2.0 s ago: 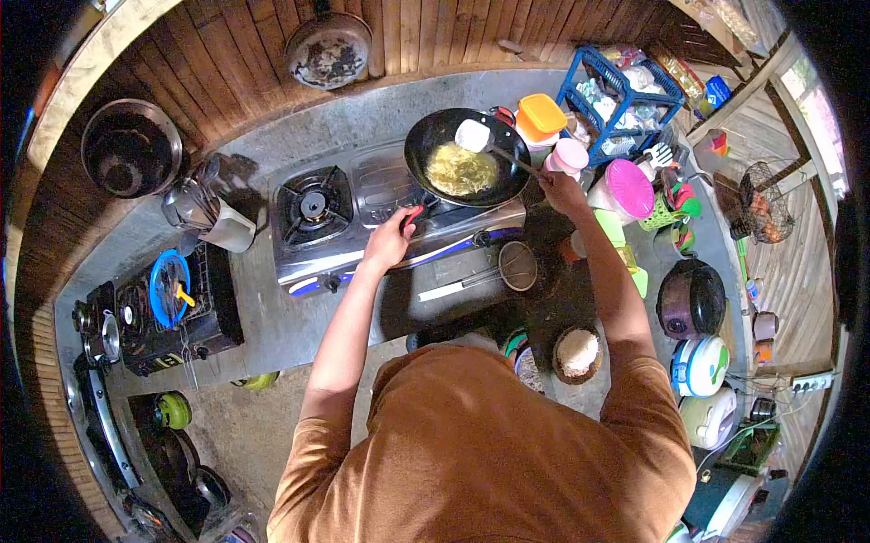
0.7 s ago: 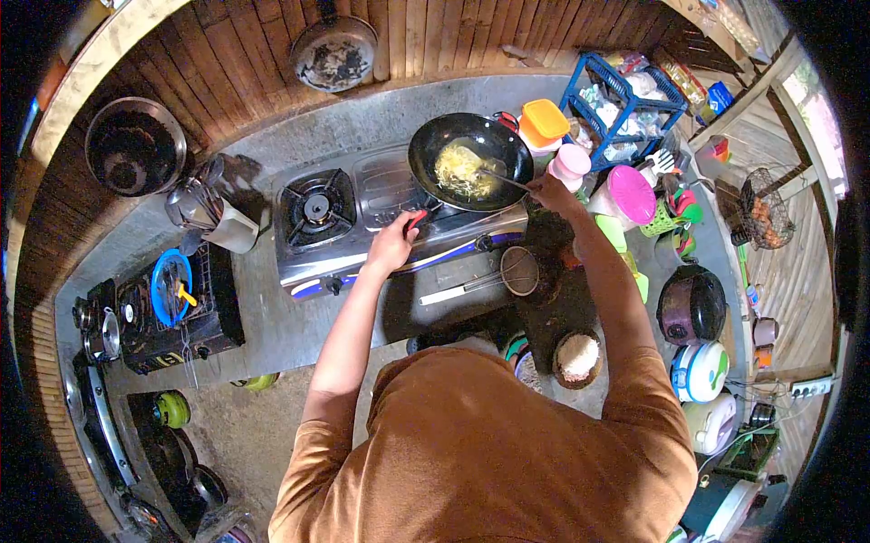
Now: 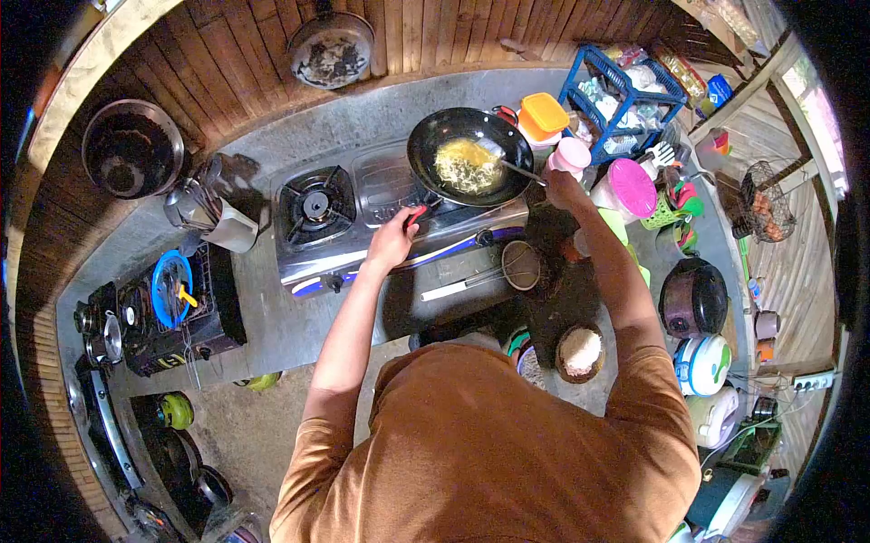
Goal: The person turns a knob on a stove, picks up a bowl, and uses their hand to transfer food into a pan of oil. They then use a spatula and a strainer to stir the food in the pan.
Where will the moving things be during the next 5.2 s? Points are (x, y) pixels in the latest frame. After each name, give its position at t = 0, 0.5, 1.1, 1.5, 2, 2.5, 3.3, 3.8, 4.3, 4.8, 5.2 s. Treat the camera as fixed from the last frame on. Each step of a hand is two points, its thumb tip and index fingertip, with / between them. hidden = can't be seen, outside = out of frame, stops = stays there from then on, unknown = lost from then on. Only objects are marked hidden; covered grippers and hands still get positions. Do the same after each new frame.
metal spatula with dark handle: (508, 164) (504, 140) (487, 160) (512, 153) (508, 163) (518, 178) (516, 175) (494, 164) (501, 177) (515, 153) (510, 180)
left hand: (417, 227)/(417, 209) (418, 226)/(417, 209) (418, 226)/(416, 208) (419, 227)/(418, 209) (424, 230)/(421, 211) (431, 233)/(428, 214) stops
right hand: (546, 186)/(544, 179) (540, 176)/(538, 166) (530, 185)/(521, 175) (531, 183)/(531, 185) (533, 197)/(527, 191) (530, 206)/(526, 205) (535, 208)/(531, 202) (535, 197)/(525, 185) (533, 201)/(527, 191) (553, 179)/(544, 171) (541, 192)/(533, 189)

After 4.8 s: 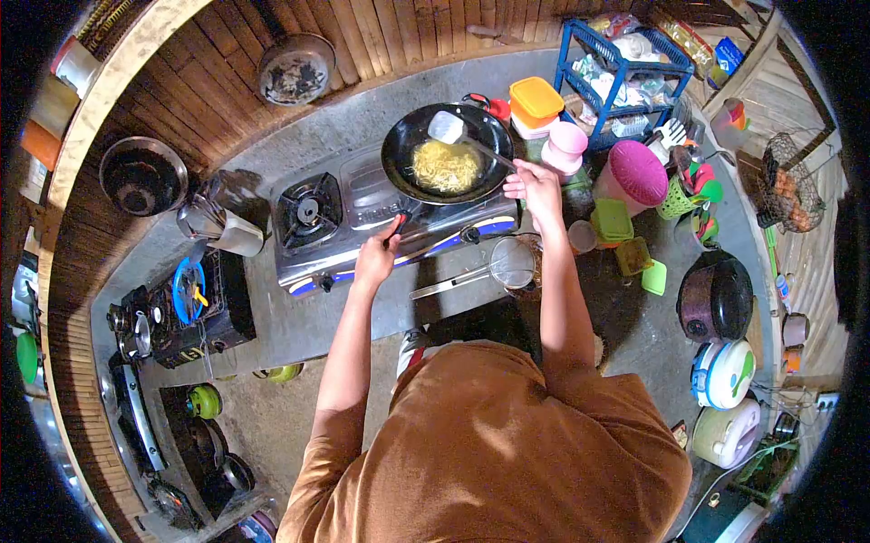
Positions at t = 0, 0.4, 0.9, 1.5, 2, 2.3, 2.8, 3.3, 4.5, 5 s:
metal spatula with dark handle: (477, 145) (475, 174) (447, 180) (454, 182) (472, 185) (498, 159) (480, 184) (496, 155) (479, 179) (485, 148)
right hand: (521, 169)/(513, 161) (509, 185)/(503, 181) (464, 193)/(466, 185) (472, 210)/(475, 200) (484, 212)/(486, 203) (512, 190)/(514, 182) (506, 203)/(507, 197) (509, 170)/(510, 163) (512, 194)/(511, 189) (503, 156)/(505, 152)

